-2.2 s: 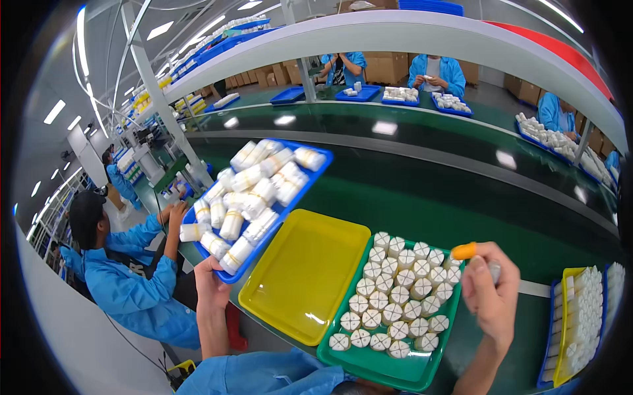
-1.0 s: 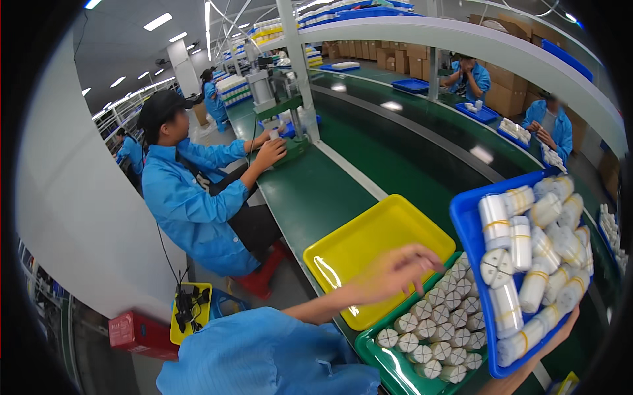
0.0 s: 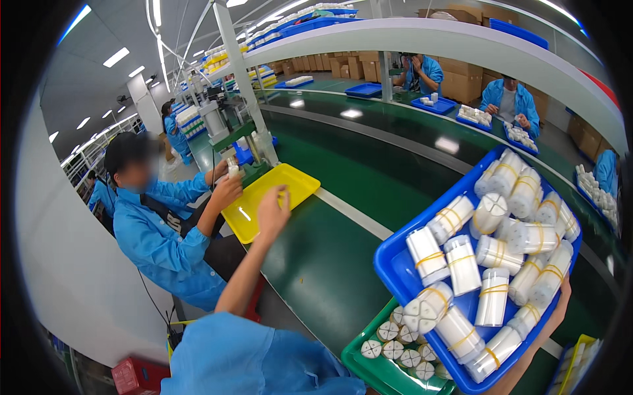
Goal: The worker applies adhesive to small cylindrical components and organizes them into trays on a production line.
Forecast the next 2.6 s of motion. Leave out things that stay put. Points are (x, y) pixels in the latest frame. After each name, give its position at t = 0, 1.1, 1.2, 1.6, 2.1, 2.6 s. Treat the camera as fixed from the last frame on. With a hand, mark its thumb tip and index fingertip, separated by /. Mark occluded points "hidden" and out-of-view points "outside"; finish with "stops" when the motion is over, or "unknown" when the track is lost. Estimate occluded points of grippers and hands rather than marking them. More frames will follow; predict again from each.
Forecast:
blue plastic tray of bundles: (483, 269) (323, 255) (315, 254) (328, 262) (341, 275) (341, 275)
yellow plastic tray: (270, 201) (285, 209) stops
rubber-banded white cylindrical bundle: hidden (387, 229) (387, 229) (391, 240) (408, 251) (408, 251)

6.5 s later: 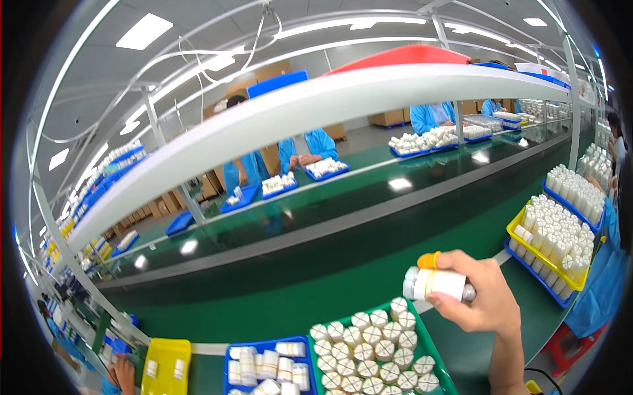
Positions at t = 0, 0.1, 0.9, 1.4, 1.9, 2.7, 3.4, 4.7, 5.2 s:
small adhesive bottle: (468, 292) (469, 290) (484, 292) (478, 277) (444, 308) (454, 295) (470, 276) hidden (470, 345)
rubber-banded white cylindrical bundle: (434, 284) (435, 282) (449, 283) (441, 270) (417, 287) (418, 288) (436, 269) outside outside
right hand: (429, 301)/(435, 268) (430, 299)/(435, 268) (440, 304)/(446, 267) (446, 275)/(441, 243) (431, 278)/(410, 270) (424, 292)/(413, 272) (443, 268)/(432, 254) outside/(341, 374) (462, 324)/(459, 251)

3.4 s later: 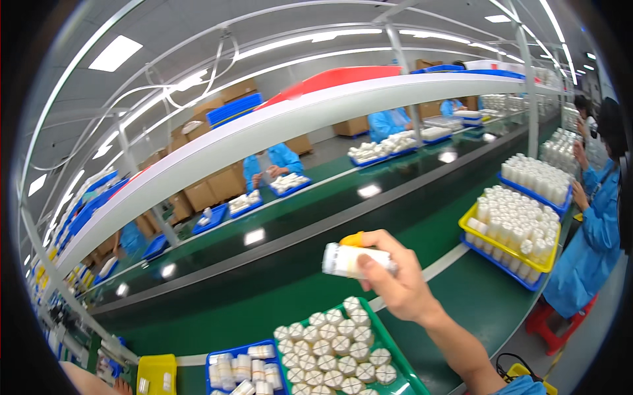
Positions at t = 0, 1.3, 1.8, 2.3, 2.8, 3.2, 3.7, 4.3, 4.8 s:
small adhesive bottle: (393, 267) hidden (396, 330) (370, 338) (340, 371) outside (376, 384) (420, 387) (409, 386)
rubber-banded white cylindrical bundle: (355, 262) (270, 384) (270, 388) (273, 386) (265, 392) outside (318, 393) (384, 386) (362, 389)
rubber-banded white cylindrical bundle: hidden outside outside outside outside outside (263, 388) outside (269, 394)
right hand: (361, 261)/(354, 249) outside/(291, 361) (371, 308)/(374, 244) (338, 325)/(336, 278) outside/(310, 380) outside/(289, 394) outside/(346, 370) outside/(408, 371) (387, 392)/(395, 378)

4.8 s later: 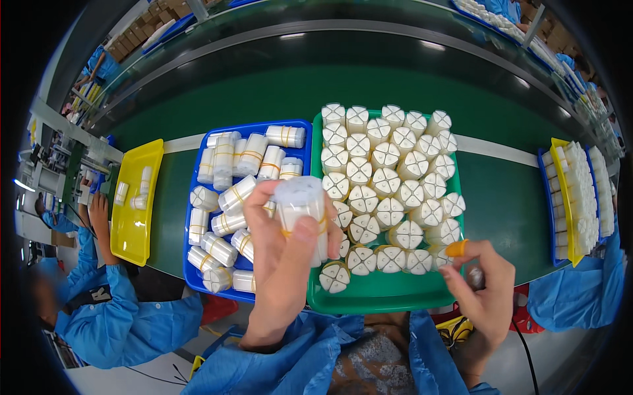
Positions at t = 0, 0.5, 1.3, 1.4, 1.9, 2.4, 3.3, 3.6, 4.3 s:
small adhesive bottle: (476, 277) (451, 299) (371, 270) (361, 274) (392, 280) (473, 316) (465, 313) (453, 310) (416, 337)
rubber-banded white cylindrical bundle: (302, 219) (332, 237) (326, 277) (317, 288) (353, 294) (451, 298) (445, 272) stops
rubber-banded white cylindrical bundle: (290, 171) (290, 171) (290, 171) (290, 171) (293, 170) (298, 193) (353, 235) (383, 286) (337, 239)
left hand: (301, 222)/(287, 185) (290, 221)/(344, 201) (258, 199)/(261, 168) (269, 197)/(261, 170) (296, 185)/(284, 154) (306, 207)/(284, 162) (320, 221)/(360, 187) (382, 296)/(384, 231) (313, 235)/(347, 193)
right hand: (444, 270)/(465, 256) (403, 297)/(419, 282) (311, 295)/(317, 240) (304, 295)/(303, 242) (336, 301)/(342, 244) (440, 314)/(466, 288) (426, 302)/(449, 295) (393, 328)/(425, 288) (361, 320)/(380, 308)

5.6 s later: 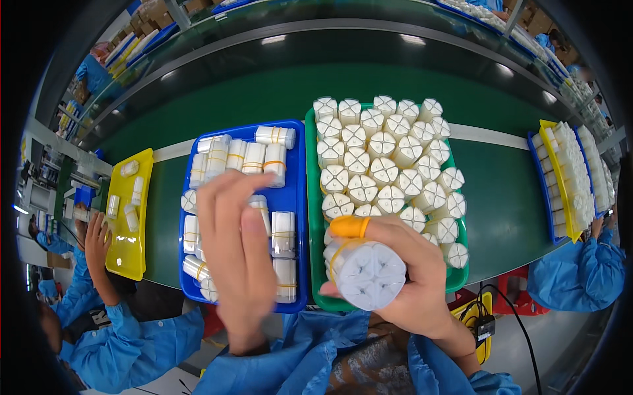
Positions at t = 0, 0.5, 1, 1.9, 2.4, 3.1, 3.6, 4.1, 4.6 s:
small adhesive bottle: hidden (451, 313) (396, 289) (423, 302) (388, 294) (476, 288) (450, 298) (449, 299) (433, 317)
rubber-banded white cylindrical bundle: (364, 272) (409, 294) (369, 279) hidden hidden (381, 278) stops
rubber-banded white cylindrical bundle: (260, 212) (255, 203) (277, 221) (300, 223) (326, 281) (440, 291) (433, 284) (409, 270) (409, 270)
rubber-banded white cylindrical bundle: (275, 164) (275, 164) (275, 164) (275, 164) (275, 164) (277, 163) (265, 176) (302, 228) (310, 231)
left hand: (258, 211)/(258, 182) (270, 208)/(253, 195) (274, 224)/(279, 187) (242, 209)/(319, 204) (284, 249)/(332, 234) (277, 176)/(268, 138) (275, 192)/(268, 151) (328, 243)/(291, 200) (267, 218)/(330, 199)
right hand: (328, 297)/(345, 231) (401, 325)/(420, 288) (375, 296)/(389, 269) (367, 313)/(383, 288) (331, 334)/(336, 269) (412, 303)/(454, 251) (421, 305)/(444, 275) (401, 306)/(433, 271) (379, 329)/(392, 294)

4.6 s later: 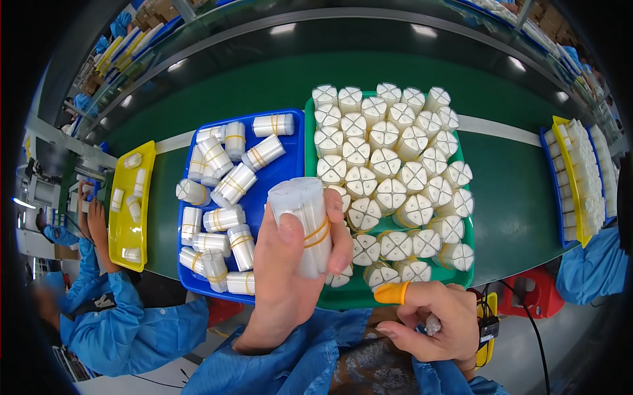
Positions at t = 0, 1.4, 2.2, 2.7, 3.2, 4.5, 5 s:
small adhesive bottle: (432, 324) hidden hidden hidden hidden (456, 295) (458, 293)
rubber-banded white cylindrical bundle: (302, 225) (446, 271) (473, 277) (453, 292) (450, 276) (440, 259) (440, 259)
rubber-banded white cylindrical bundle: (273, 125) (267, 144) (281, 183) (303, 191) (302, 203) (329, 214) (325, 221)
left hand: (255, 210)/(326, 191) (266, 158)/(263, 129) (268, 174)/(285, 156) (281, 181)/(314, 160) (277, 193)/(330, 179) (323, 215)/(329, 169) (322, 225)/(332, 178)
right hand: (374, 332)/(390, 296) (415, 292)/(450, 217) (464, 321)/(488, 297) (469, 328)/(482, 303) (458, 300)/(468, 277) (428, 295)/(441, 290) (431, 289)/(446, 283)

